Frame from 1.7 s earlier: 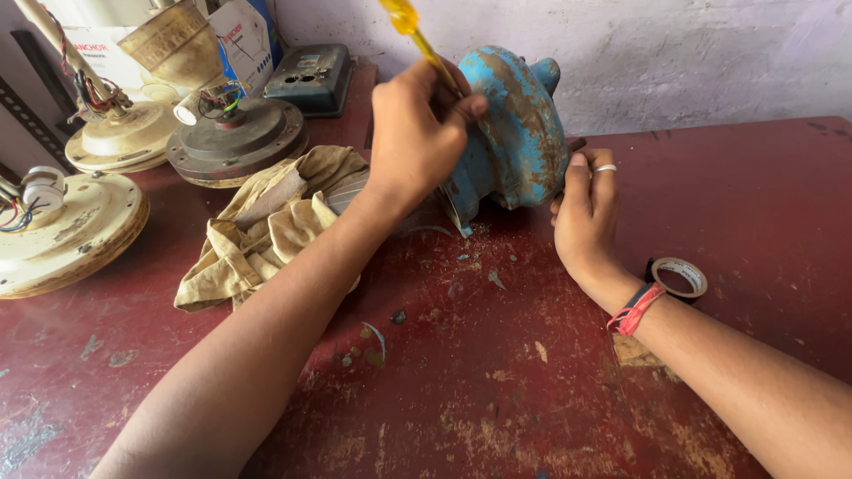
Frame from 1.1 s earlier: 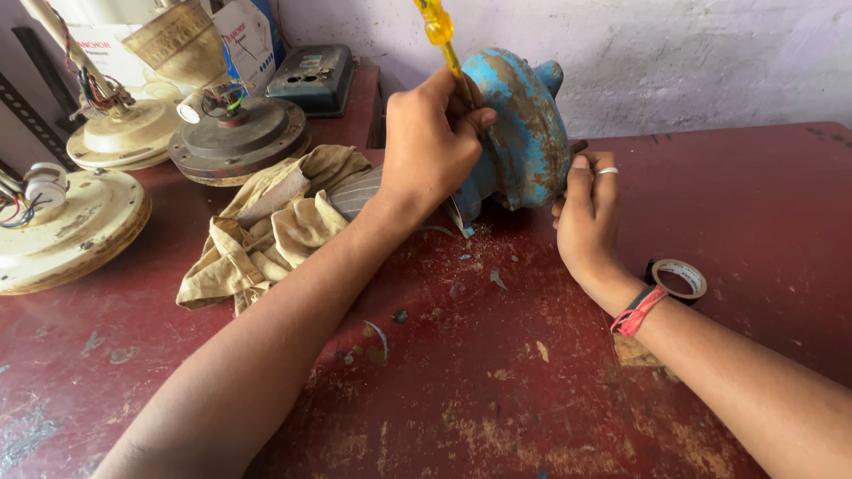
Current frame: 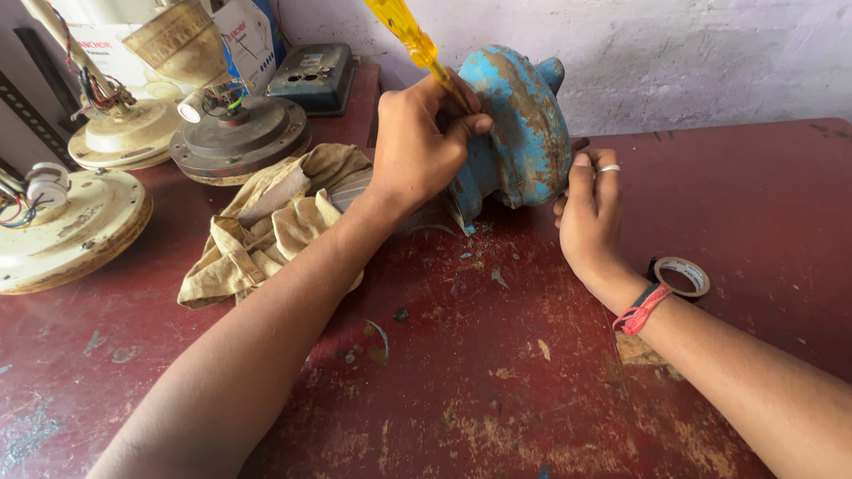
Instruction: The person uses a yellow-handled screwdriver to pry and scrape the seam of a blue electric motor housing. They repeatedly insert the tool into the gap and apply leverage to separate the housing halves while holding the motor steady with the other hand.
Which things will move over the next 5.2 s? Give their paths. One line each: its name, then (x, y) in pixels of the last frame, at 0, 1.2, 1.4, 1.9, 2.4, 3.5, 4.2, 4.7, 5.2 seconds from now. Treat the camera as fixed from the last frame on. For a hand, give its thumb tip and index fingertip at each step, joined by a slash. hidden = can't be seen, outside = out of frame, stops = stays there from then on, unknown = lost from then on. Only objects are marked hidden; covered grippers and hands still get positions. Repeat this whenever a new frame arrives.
yellow-handled screwdriver: (425, 55) (404, 35) (423, 60) (400, 58) (423, 60) (406, 94) (410, 73) (472, 89) (453, 94)
left hand: (484, 113)/(467, 104) (471, 98)/(454, 97) (482, 123)/(463, 115) (473, 114)/(457, 113) (484, 131)/(466, 121) (485, 144)/(465, 137) (486, 136)/(465, 126) (499, 163)/(485, 150) (492, 156)/(484, 140)
right hand: (583, 155)/(574, 168) (582, 154)/(575, 167) (582, 154)/(572, 167) (583, 155)/(573, 167) (581, 156)/(573, 168) (583, 157)/(574, 169) (584, 156)/(574, 168) (583, 152)/(574, 164) (536, 180)/(557, 164)

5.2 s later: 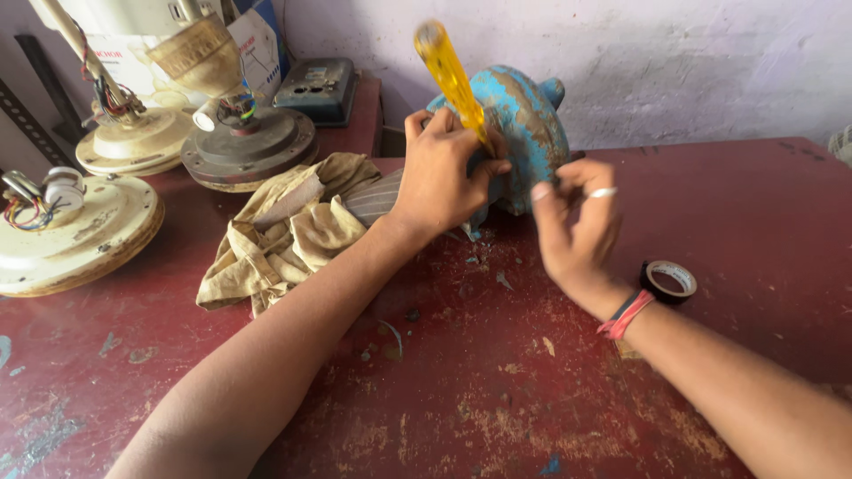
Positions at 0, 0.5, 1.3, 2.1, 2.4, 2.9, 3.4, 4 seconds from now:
yellow-handled screwdriver: (467, 109) (560, 213) (523, 92) (463, 132) (465, 132) (475, 123) (484, 112) (478, 121)
left hand: (502, 167)/(494, 152) (508, 219)/(512, 205) (426, 118)/(432, 124) stops
right hand: (542, 190)/(562, 176) (523, 210)/(532, 196) (502, 142)/(523, 155) (459, 160)/(486, 157) (461, 162)/(494, 161) (471, 160)/(495, 153) (464, 151)/(483, 137) (470, 160)/(498, 154)

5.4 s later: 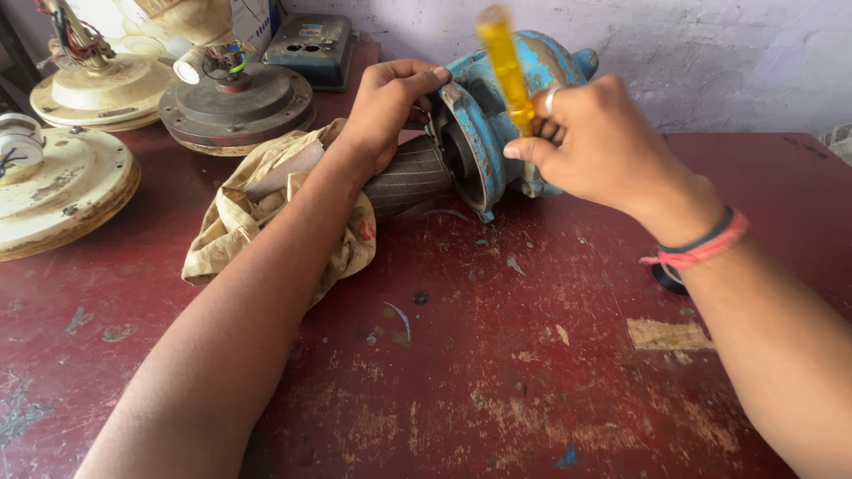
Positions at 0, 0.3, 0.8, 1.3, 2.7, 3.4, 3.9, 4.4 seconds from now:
yellow-handled screwdriver: (520, 112) (510, 117) (509, 126) (508, 125) (516, 139) (650, 92) (630, 249) (627, 253)
left hand: (442, 75)/(446, 88) (445, 76)/(449, 86) (443, 78)/(447, 88) (442, 75)/(447, 88) (444, 77)/(449, 89) (446, 74)/(453, 82) (444, 72)/(446, 77) (562, 171)/(554, 164)
right hand: (511, 151)/(527, 133) (502, 153)/(516, 137) (501, 161)/(519, 147) (504, 156)/(526, 148) (512, 172)/(540, 161) (585, 118)/(591, 106) (583, 197)/(589, 187) (584, 197)/(588, 185)

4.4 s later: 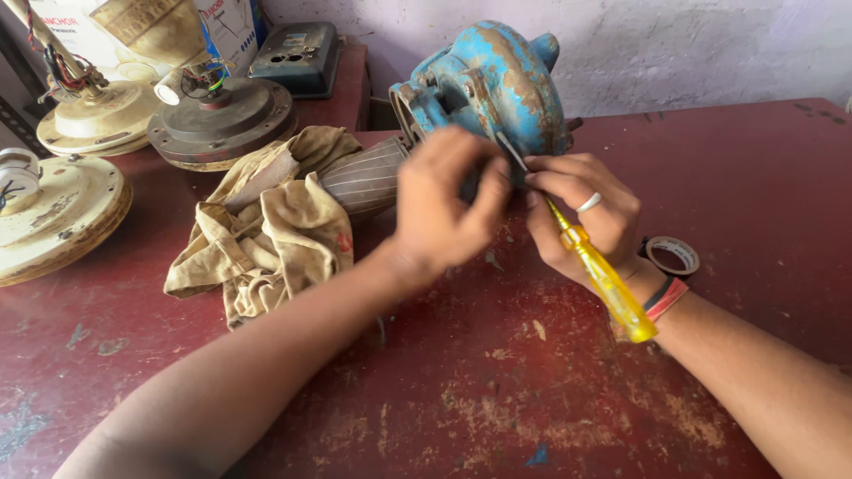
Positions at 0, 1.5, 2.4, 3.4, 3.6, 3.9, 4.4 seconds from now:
yellow-handled screwdriver: (578, 242) (525, 252) (536, 257) (603, 182) stops
beige cloth rag: (266, 229) (266, 229) (266, 229) (281, 231) (286, 190) (366, 197) (365, 193)
left hand: (501, 161)/(495, 155) (501, 151)/(517, 156) (506, 152)/(522, 167) (278, 150)/(280, 154) (278, 28)/(282, 33) (414, 17)/(398, 6) (496, 196)/(481, 147)
right hand: (533, 187)/(534, 174) (515, 203)/(503, 207) (518, 188)/(507, 199) (612, 131)/(592, 156) (612, 131)/(592, 155) (617, 131)/(595, 154) (609, 133)/(588, 155)

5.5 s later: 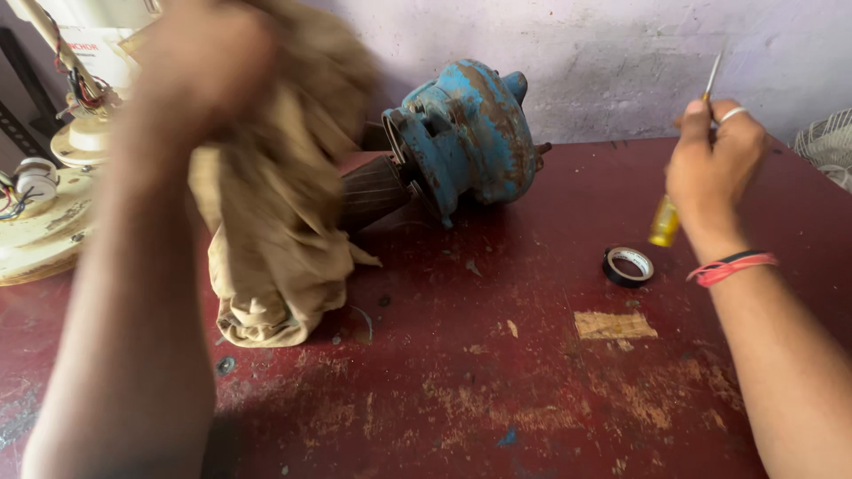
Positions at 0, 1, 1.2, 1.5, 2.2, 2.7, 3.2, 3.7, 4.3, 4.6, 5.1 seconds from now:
yellow-handled screwdriver: (688, 157) (654, 236) (644, 239) (649, 238) (640, 239) (641, 239) (638, 239) (640, 240) (642, 231) stops
beige cloth rag: (280, 186) (185, 304) (187, 302) (150, 280) (53, 218) (22, 280) (59, 362) (129, 324) stops
folded sandpaper strip: (275, 194) (275, 194) (275, 194) (275, 194) (275, 194) (275, 194) (275, 194) (212, 236) (264, 154) (507, 153) (511, 181)
left hand: (265, 83)/(270, 81) (185, 60)/(190, 55) (276, 161)/(273, 113) (202, 332)/(213, 221) (158, 259)/(123, 166) (155, 265)/(136, 187) (144, 275)/(162, 213) (271, 250)/(215, 257) (277, 121)/(260, 111) (503, 137)/(471, 142) (476, 140)/(470, 144)
right hand: (689, 111)/(677, 134) (627, 206)/(643, 203) (621, 208)/(637, 204) (624, 204)/(640, 204) (615, 206)/(633, 202) (616, 206)/(636, 199) (613, 207)/(632, 205) (614, 207)/(632, 207) (612, 197)/(641, 196) (539, 180)/(553, 166) (513, 201)/(527, 194)

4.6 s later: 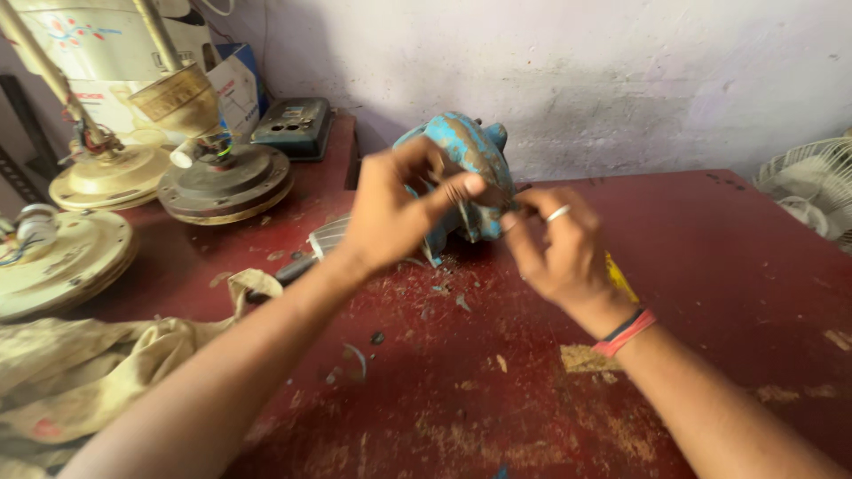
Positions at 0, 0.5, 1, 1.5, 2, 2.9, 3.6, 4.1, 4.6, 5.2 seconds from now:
folded sandpaper strip: (482, 194) (483, 219) (468, 204) (472, 196) (465, 200) (458, 191) (460, 227) (472, 204) (478, 213) (461, 194)
left hand: (476, 183)/(448, 187) (453, 184)/(448, 186) (418, 193)/(414, 146) (447, 250)/(464, 203) (414, 199)/(416, 151) (378, 155)/(396, 165) stops
right hand: (512, 218)/(525, 205) (488, 238)/(501, 233) (487, 226)/(480, 200) (475, 239)/(474, 197) (469, 267)/(478, 184) (452, 254)/(470, 178) (467, 274)/(465, 206) (473, 255)/(481, 206) (488, 239)/(498, 250) (434, 253)/(460, 194)

